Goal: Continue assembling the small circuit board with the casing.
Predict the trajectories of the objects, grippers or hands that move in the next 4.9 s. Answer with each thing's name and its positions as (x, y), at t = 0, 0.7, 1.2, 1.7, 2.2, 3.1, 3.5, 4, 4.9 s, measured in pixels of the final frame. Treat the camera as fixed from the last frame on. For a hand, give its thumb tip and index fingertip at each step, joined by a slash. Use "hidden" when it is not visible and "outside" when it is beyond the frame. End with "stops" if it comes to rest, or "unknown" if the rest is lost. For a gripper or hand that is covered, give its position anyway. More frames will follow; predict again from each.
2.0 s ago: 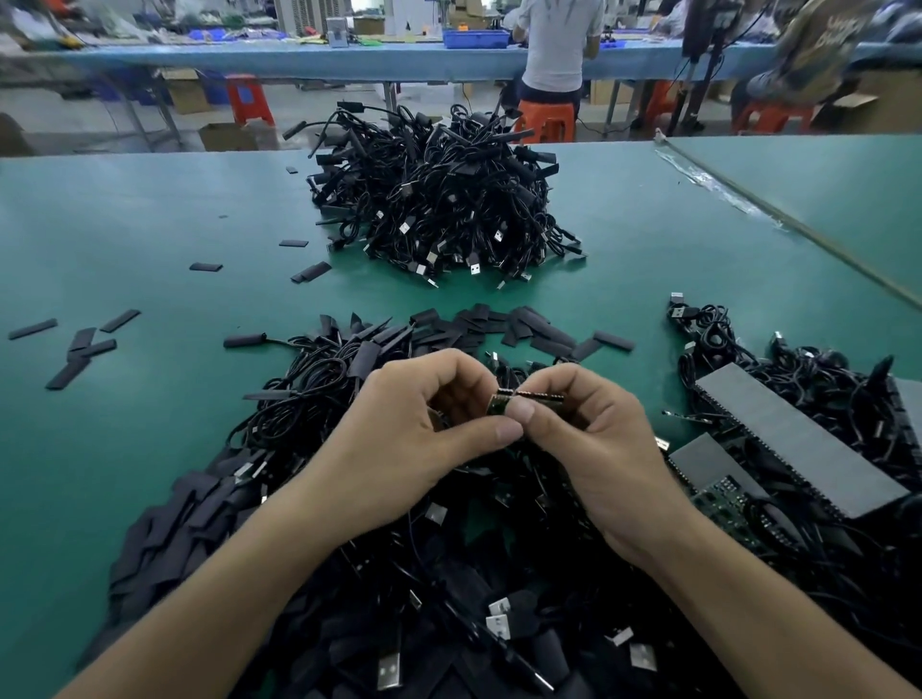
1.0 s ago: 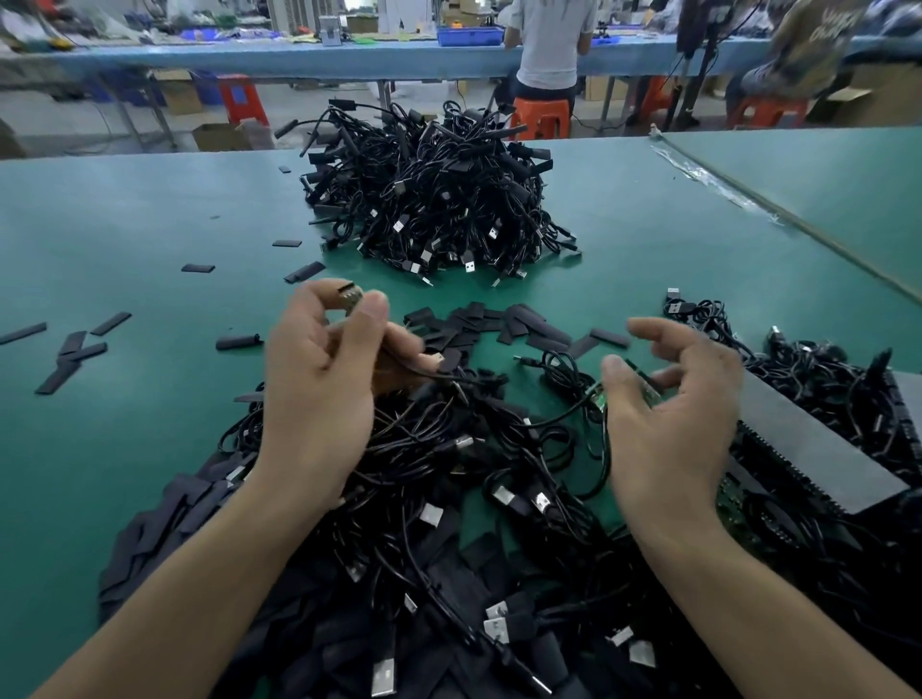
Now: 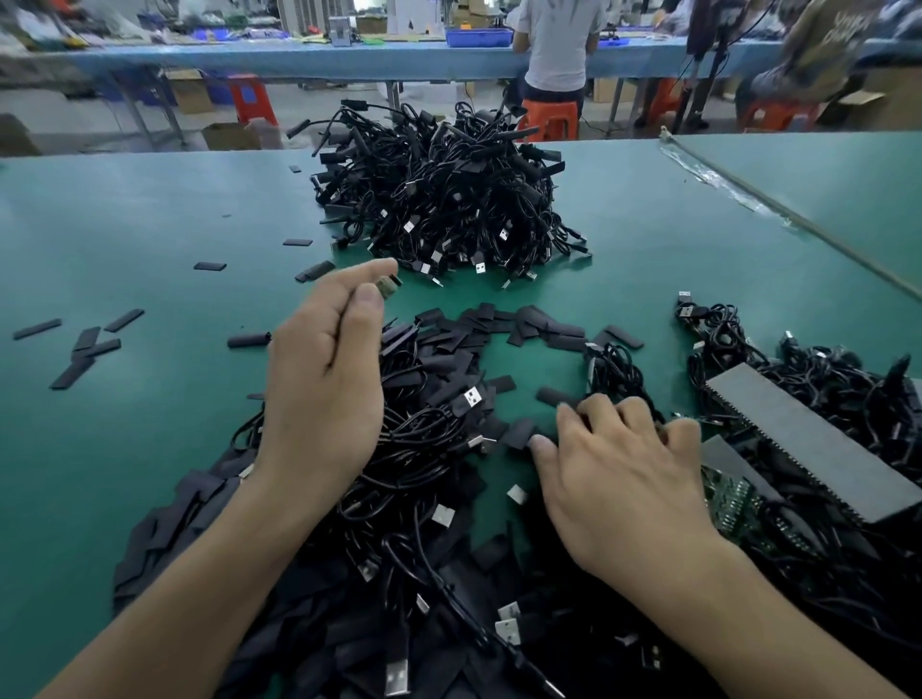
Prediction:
small green circuit board with black cable: (386, 285) (452, 352) (457, 370) (455, 372) (461, 381) (479, 381) (479, 385) (476, 395) (483, 393)
flat black sleeve casing: hidden (522, 412) (514, 438) (505, 433) (500, 421) (518, 408) (522, 399) (515, 409) (518, 401)
left hand: (366, 286)/(406, 262) (418, 355)/(463, 334) (464, 376)/(467, 358) (462, 378)/(468, 359) (472, 390)/(473, 371) (463, 375)/(478, 370) (456, 376)/(478, 372) (458, 382)/(482, 385) (464, 379)/(464, 396)
right hand: (536, 428)/(559, 422) (520, 414)/(522, 421) (529, 420)/(537, 369) (516, 423)/(498, 404) (508, 415)/(500, 407) (502, 423)/(505, 387) (514, 415)/(521, 387) (505, 423)/(508, 394) (517, 417)/(519, 387)

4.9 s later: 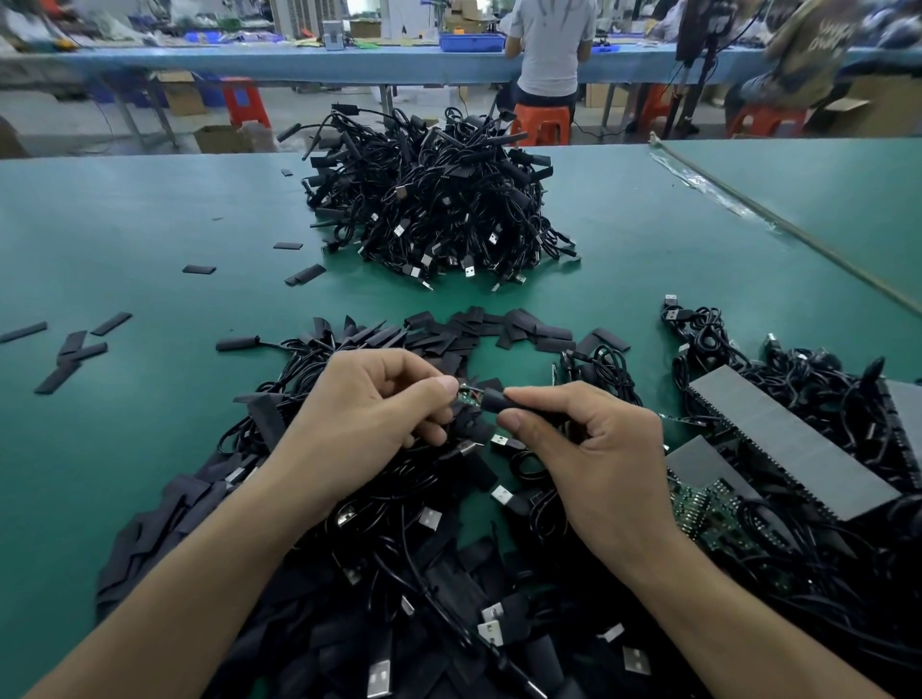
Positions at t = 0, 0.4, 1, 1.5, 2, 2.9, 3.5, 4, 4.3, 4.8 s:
small green circuit board with black cable: (468, 395) (468, 404) (473, 407) (472, 409) (475, 418) (478, 423) (474, 407) (389, 320) (373, 356) hidden
flat black sleeve casing: (503, 402) (499, 408) (501, 415) (500, 418) (504, 424) (507, 430) (496, 396) (410, 309) (397, 360) hidden
left hand: (449, 381)/(450, 398) (460, 394)/(457, 413) (461, 400)/(459, 421) (462, 406)/(460, 426) (465, 408)/(465, 431) (468, 412)/(473, 437) (467, 406)/(467, 425) (380, 321)/(381, 329) (356, 344)/(373, 334) (328, 357)/(364, 337)
right hand: (501, 418)/(504, 389) (498, 419)/(500, 390) (495, 419)/(494, 395) (495, 422)/(491, 395) (491, 426)/(488, 397) (478, 436)/(483, 413) (505, 399)/(518, 373) (547, 379)/(539, 395) (536, 438)/(552, 424) (563, 449)/(540, 434)

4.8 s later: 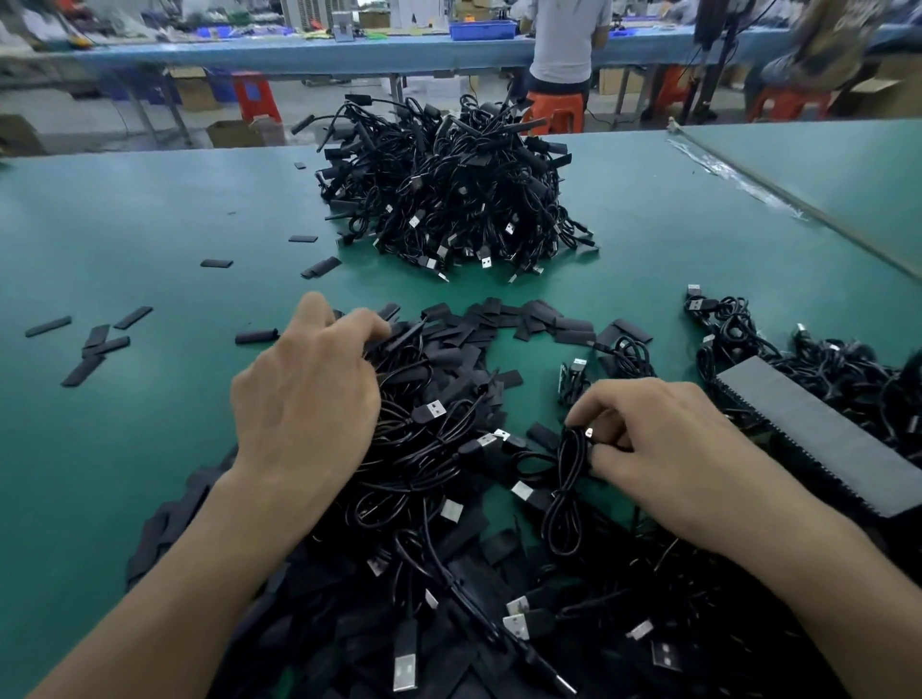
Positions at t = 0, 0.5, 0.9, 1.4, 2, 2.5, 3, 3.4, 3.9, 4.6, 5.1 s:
green circuit board panel with black cables: hidden (535, 422) (564, 356) (543, 375) (545, 406) (652, 378) hidden hidden hidden hidden hidden
small green circuit board with black cable: hidden hidden (545, 362) (528, 379) (528, 408) (322, 300) (423, 334) (428, 343) (435, 348) (464, 366) (448, 362)
flat black sleeve casing: hidden hidden hidden hidden hidden hidden hidden hidden (515, 349) (497, 381) (504, 380)
left hand: (349, 350)/(384, 329) (552, 447)/(564, 407) (497, 378)/(511, 401) (547, 397)/(523, 399) (562, 446)/(519, 439) (309, 240)/(328, 271) (408, 333)/(426, 305) (423, 340)/(431, 342) (419, 352)/(440, 329) (458, 375)/(472, 352) (443, 370)/(454, 356)
right hand: (587, 443)/(563, 427) (529, 434)/(523, 418) (552, 377)/(567, 355) (534, 384)/(536, 400) (544, 395)/(544, 418) (642, 314)/(656, 320) (580, 438)/(556, 431) (464, 389)/(484, 378) (513, 355)/(511, 348) (476, 403)/(477, 372) (489, 393)/(497, 370)

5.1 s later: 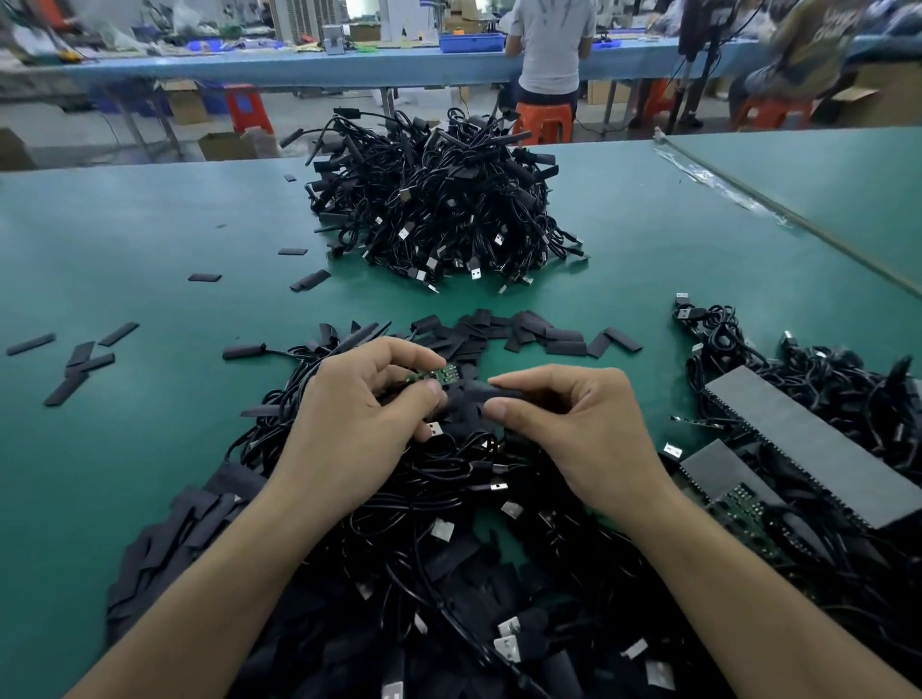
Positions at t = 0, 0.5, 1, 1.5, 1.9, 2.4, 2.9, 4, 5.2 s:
small green circuit board with black cable: (438, 376) (448, 388) (450, 390) (453, 398) (446, 406) (451, 398) (457, 402) (459, 394) hidden
flat black sleeve casing: (494, 393) (490, 390) (491, 396) (492, 399) (485, 413) (490, 402) (493, 406) (483, 384) hidden
left hand: (432, 384)/(444, 370) (433, 391)/(453, 380) (433, 391)/(454, 380) (441, 396)/(462, 389) (453, 412)/(459, 373) (436, 389)/(443, 407) (443, 395)/(452, 408) (452, 388)/(456, 399) (522, 406)/(492, 392)
right hand: (479, 407)/(487, 383) (483, 405)/(486, 390) (479, 412)/(475, 387) (476, 420)/(477, 380) (471, 430)/(464, 395) (477, 422)/(475, 385) (478, 416)/(475, 384) (497, 380)/(504, 369) (482, 398)/(498, 385)

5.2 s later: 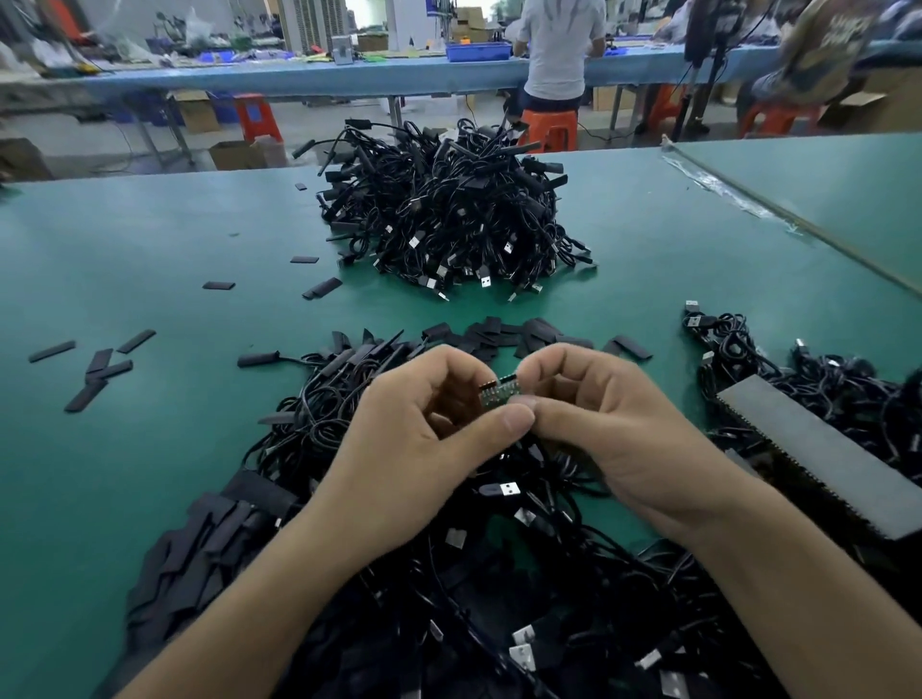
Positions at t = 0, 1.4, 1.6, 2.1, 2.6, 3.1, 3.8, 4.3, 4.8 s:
small green circuit board with black cable: (493, 393) (418, 332) (421, 349) (434, 365) (456, 399) (480, 407) (473, 406) stops
flat black sleeve casing: hidden hidden hidden (535, 433) (526, 408) (507, 421) (519, 403) stops
left hand: (536, 416)/(505, 402) (412, 327)/(431, 324) (407, 353)/(422, 318) (423, 376)/(436, 345) (471, 395)/(495, 385) (472, 398)/(487, 399) (449, 391)/(477, 390) stops
right hand: (496, 408)/(511, 394) (597, 386)/(568, 360) (532, 429)/(514, 422) (516, 449)/(539, 447) (493, 423)/(508, 403) (478, 454)/(479, 402) (502, 413)/(506, 403) (500, 416)/(502, 391) (502, 421)/(501, 396)

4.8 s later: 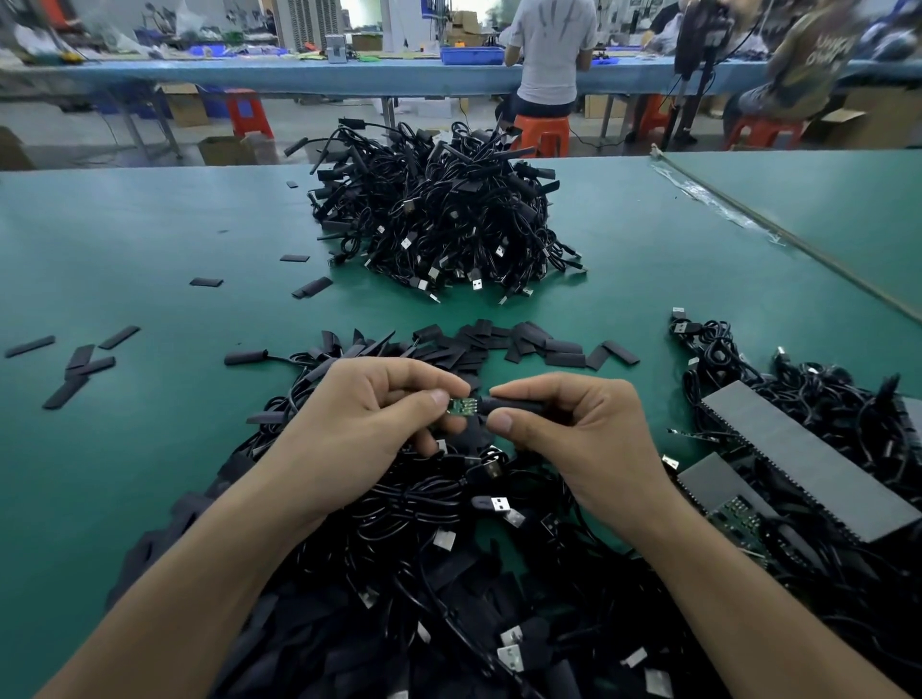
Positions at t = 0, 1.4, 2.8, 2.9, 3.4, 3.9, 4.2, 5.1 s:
green circuit board panel with black cables: hidden hidden hidden hidden hidden hidden (543, 396) (414, 381)
small green circuit board with black cable: (462, 406) (466, 412) (461, 403) (460, 402) (401, 354) hidden hidden hidden
flat black sleeve casing: (510, 406) (502, 415) (484, 388) (483, 388) (417, 346) hidden hidden hidden
left hand: (438, 393)/(466, 392) (460, 404)/(463, 432) (458, 396)/(454, 427) (457, 395)/(453, 426) (395, 351)/(408, 348) (371, 378)/(386, 377) (456, 397)/(459, 402) (387, 342)/(377, 343)
right hand: (492, 423)/(491, 398) (478, 437)/(482, 398) (492, 406)/(498, 366) (496, 407)/(497, 366) (556, 352)/(547, 341) (520, 439)/(557, 417) (538, 377)/(529, 353) (469, 443)/(474, 435)

